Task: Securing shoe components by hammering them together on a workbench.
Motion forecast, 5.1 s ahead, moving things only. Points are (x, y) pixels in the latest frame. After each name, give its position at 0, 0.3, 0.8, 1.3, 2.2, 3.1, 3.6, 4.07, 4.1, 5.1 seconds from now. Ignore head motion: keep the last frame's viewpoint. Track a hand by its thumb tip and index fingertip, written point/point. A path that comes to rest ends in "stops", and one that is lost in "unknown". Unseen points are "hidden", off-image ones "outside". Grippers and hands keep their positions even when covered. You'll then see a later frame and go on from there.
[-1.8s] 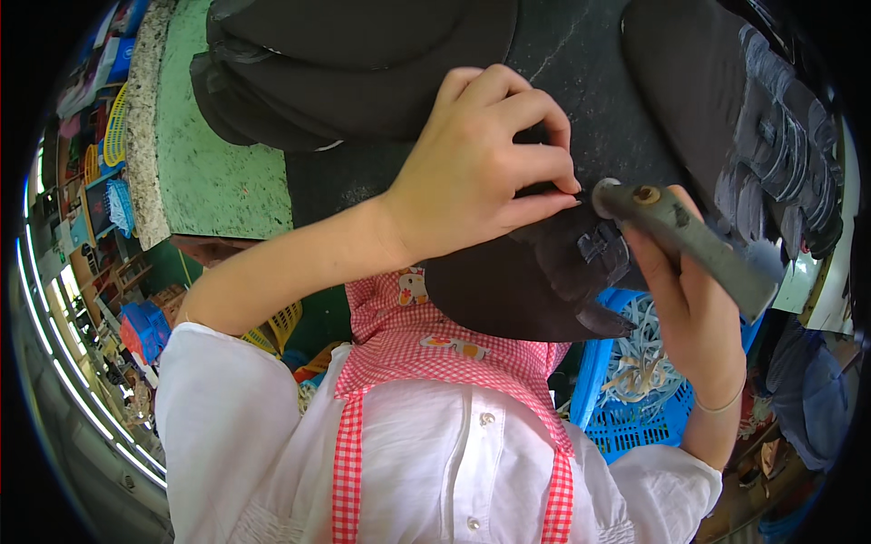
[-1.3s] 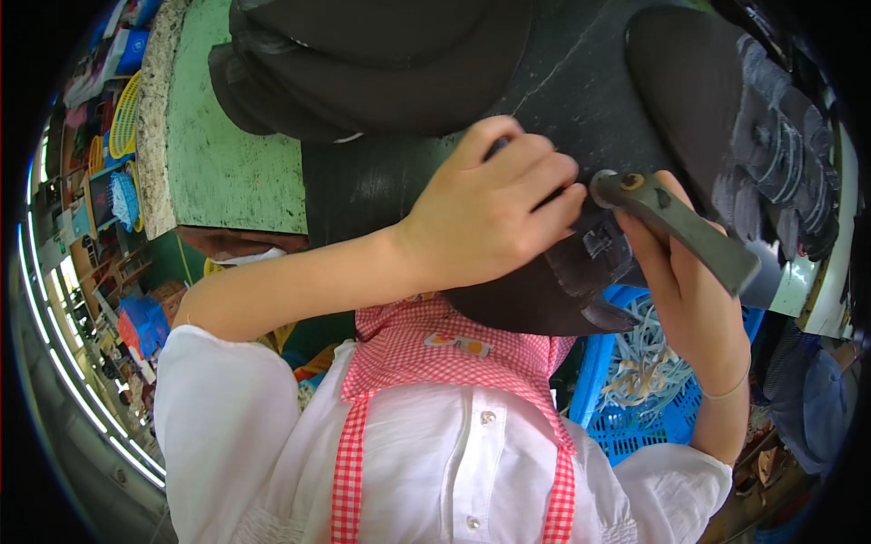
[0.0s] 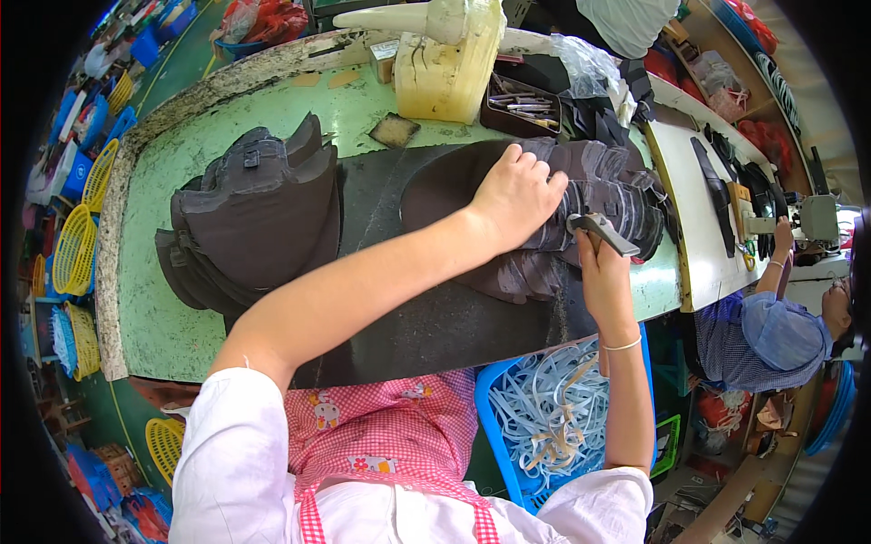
metal hammer with wooden handle: (603, 234) (599, 246) (498, 378) (506, 358) (480, 359) (472, 360) (474, 323) (508, 343) (506, 345) (482, 324)
dark brown shoe upper: (470, 190) (502, 281) (395, 372) (419, 388) (408, 385) (410, 387) (420, 380) (410, 389) (408, 387) (416, 383)
left hand: (531, 215)/(547, 184) (526, 263)/(534, 240) (419, 341)/(425, 326) (412, 337)/(410, 330) (388, 343)/(392, 331) (387, 354)/(388, 341) (381, 368)/(384, 358) (418, 326)/(422, 317) (417, 323)/(420, 313) (388, 343)/(393, 334)
right hand: (582, 234)/(581, 234) (580, 245)/(578, 237) (474, 379)/(472, 366) (460, 376)/(470, 368) (450, 358)/(460, 354) (448, 361)/(445, 349) (439, 344)/(446, 332) (481, 358)/(480, 334) (480, 361)/(479, 339) (447, 348)/(440, 315)

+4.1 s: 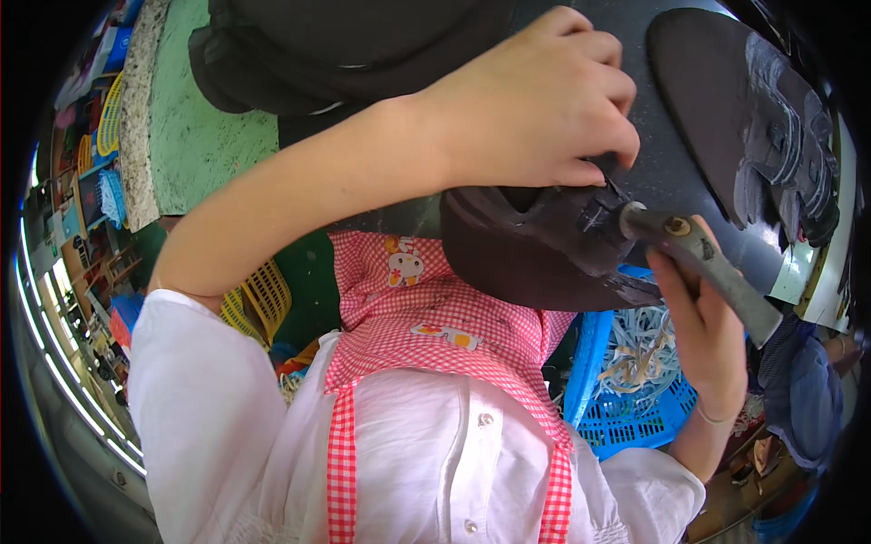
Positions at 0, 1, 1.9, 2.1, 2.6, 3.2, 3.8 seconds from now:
metal hammer with wooden handle: (700, 258) (700, 221) (673, 220) (665, 220) (700, 198) (702, 218) (828, 228)
dark brown shoe upper: (542, 249) (555, 250) (569, 251) (571, 255) (570, 250) (574, 258) outside
left hand: (596, 170)/(606, 159) (544, 183)/(560, 174) (545, 201)/(547, 191) (549, 203)/(551, 193) (540, 206)/(541, 191) (543, 232)/(550, 188) unknown
right hand: (660, 261)/(667, 230) (639, 229)/(645, 177) (625, 215)/(640, 209) (627, 205)/(645, 204) (636, 194)/(653, 190) (630, 206)/(652, 202) (812, 205)/(803, 196)

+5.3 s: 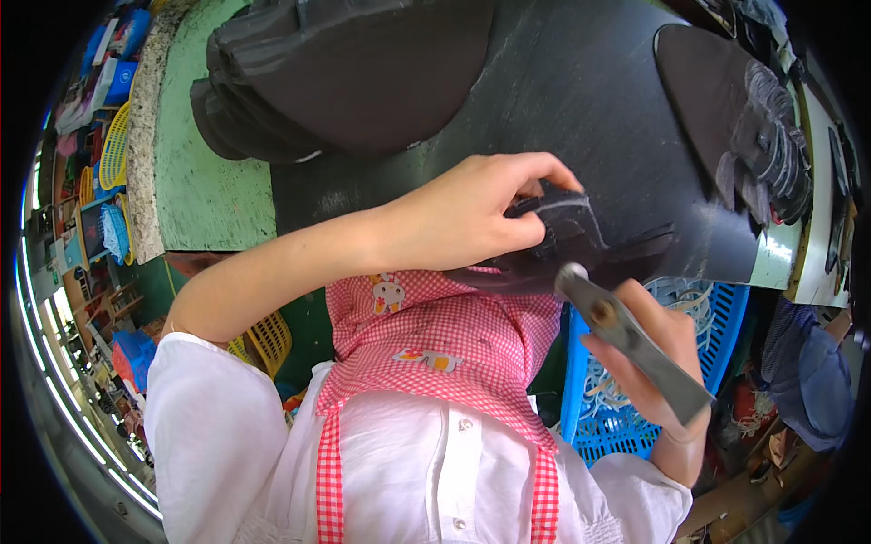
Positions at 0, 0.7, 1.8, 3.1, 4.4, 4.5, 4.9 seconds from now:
metal hammer with wooden handle: (629, 340) (652, 279) (647, 236) (659, 214) (669, 228) (638, 238) (642, 217)
dark brown shoe upper: (565, 252) (529, 266) (535, 265) (546, 262) (501, 278) stops
left hand: (546, 223)/(569, 202) (570, 187)/(565, 177) (510, 199)/(524, 186) (508, 210)/(508, 200) (537, 192)/(549, 184) (542, 187)/(544, 171) (527, 182)/(536, 166)
right hand: (579, 345)/(608, 323) (611, 284)/(626, 276) (596, 252)/(596, 194) (618, 223)/(624, 191) (621, 218)/(638, 217) (592, 234)/(610, 231) (598, 220)/(607, 213)

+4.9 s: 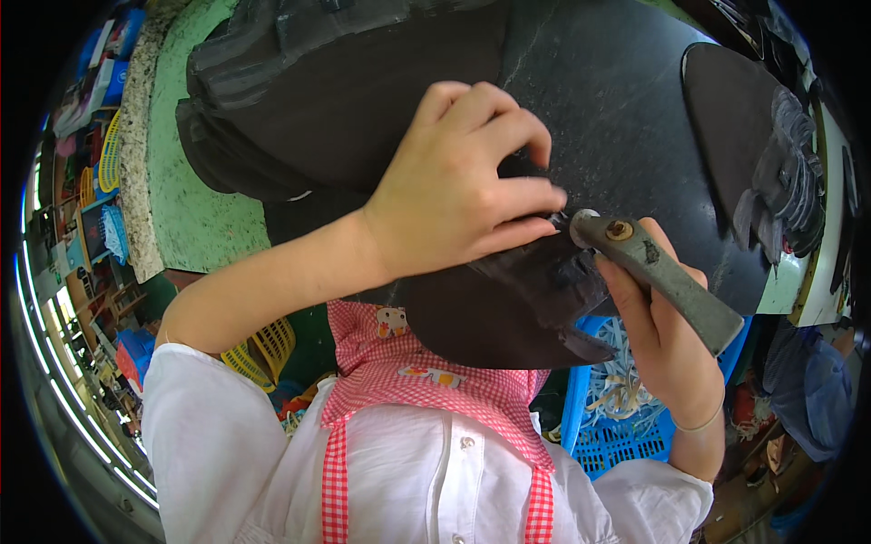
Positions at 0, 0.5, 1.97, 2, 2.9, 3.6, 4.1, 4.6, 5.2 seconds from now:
metal hammer with wooden handle: (653, 268) (641, 269) (634, 251) (658, 246) (746, 280) (641, 337) (693, 312) (678, 286) (642, 298)
dark brown shoe upper: (504, 306) (504, 309) (521, 310) (525, 309) (353, 94) stops
dark brown shoe upper: (735, 129) (735, 129) (735, 129) (735, 129) (589, 362) (529, 298) (539, 300) (537, 305) (532, 301)
left hand: (534, 217)/(544, 203) (536, 227)/(541, 216) (531, 264)/(556, 206) (531, 259)/(564, 202) (614, 351)/(610, 313) (563, 226)/(584, 216) (571, 234)/(568, 222) (549, 247)/(559, 238) (521, 228)/(536, 220)
right hand: (607, 269)/(617, 261) (597, 258)/(610, 253) (611, 252)/(607, 236) (610, 252)/(606, 237) (650, 316)/(675, 291) (595, 333)/(619, 322) (643, 309)/(647, 300) (628, 281)/(640, 272) (603, 297)/(606, 283)

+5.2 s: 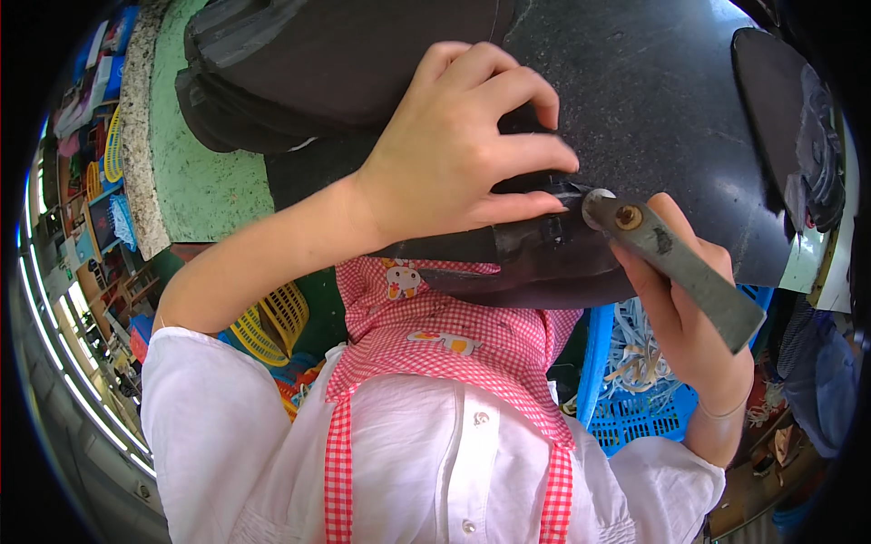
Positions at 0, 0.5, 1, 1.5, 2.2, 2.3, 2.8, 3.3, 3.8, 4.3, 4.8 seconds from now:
metal hammer with wooden handle: (670, 256) (731, 236) (682, 227) (654, 244) (689, 290) (687, 290) (701, 257) (734, 241) (696, 211) (668, 233) (677, 225)
left hand: (539, 177)/(555, 167) (545, 206)/(553, 195) (534, 213)/(540, 206) (521, 208)/(525, 199) (612, 191)/(619, 181) (627, 168)/(626, 154) (586, 185)/(603, 179) (577, 186)/(589, 179) (550, 169)/(566, 158) (552, 183)/(561, 171) (548, 194)/(562, 185)
right hand: (628, 253)/(631, 238) (668, 241)/(672, 198) (631, 225)/(640, 214) (616, 240)/(621, 212) (646, 274)/(660, 277) (648, 274)/(661, 277) (671, 242)/(671, 229) (694, 218)/(692, 213) (645, 222)/(656, 170) (624, 233)/(630, 190) (626, 214)/(636, 193)

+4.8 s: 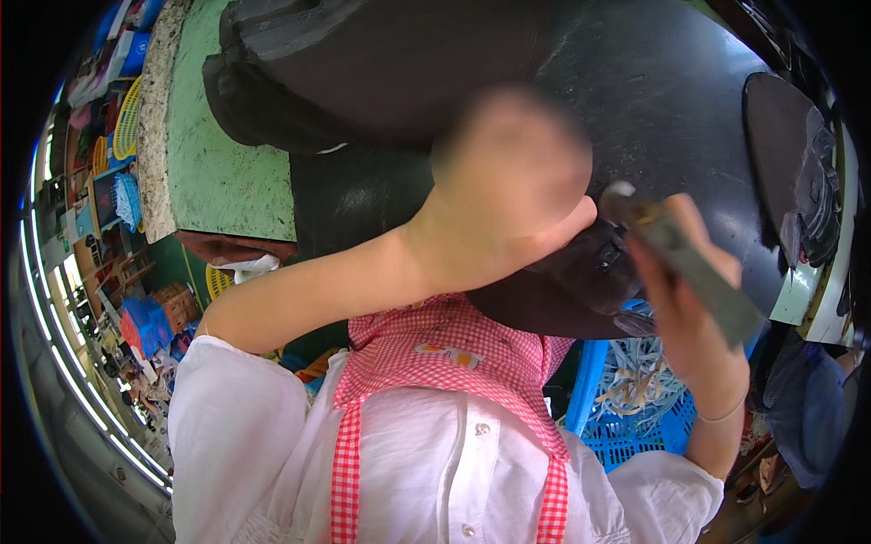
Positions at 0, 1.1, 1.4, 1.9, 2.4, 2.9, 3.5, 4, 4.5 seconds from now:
metal hammer with wooden handle: (678, 254) (811, 242) (830, 237) (806, 243) (800, 204) (827, 174) (803, 181) hidden (667, 327)
dark brown shoe upper: (565, 286) (570, 249) (393, 27) stops
dark brown shoe upper: (783, 156) (783, 156) (783, 156) (642, 268) (632, 239) (685, 223) (661, 231) (599, 346) (553, 287)
stack of dark brown shoe uppers: (796, 170) (796, 170) (781, 160) (711, 259) (686, 215) (724, 181) (700, 167) (740, 137) (740, 137)
left hand: (559, 218)/(574, 211) (510, 212)/(551, 195) outside (683, 247)/(761, 226) (688, 201)/(711, 174) (722, 201)/(779, 171) (718, 204)/(727, 174) (616, 288)/(639, 277) (594, 229)/(611, 219)
right hand: (632, 242)/(642, 223) (789, 215)/(786, 215) (808, 203)/(825, 234) (747, 251)/(776, 212) (740, 203)/(777, 176) (779, 163)/(806, 155) (749, 175)/(779, 164) unknown

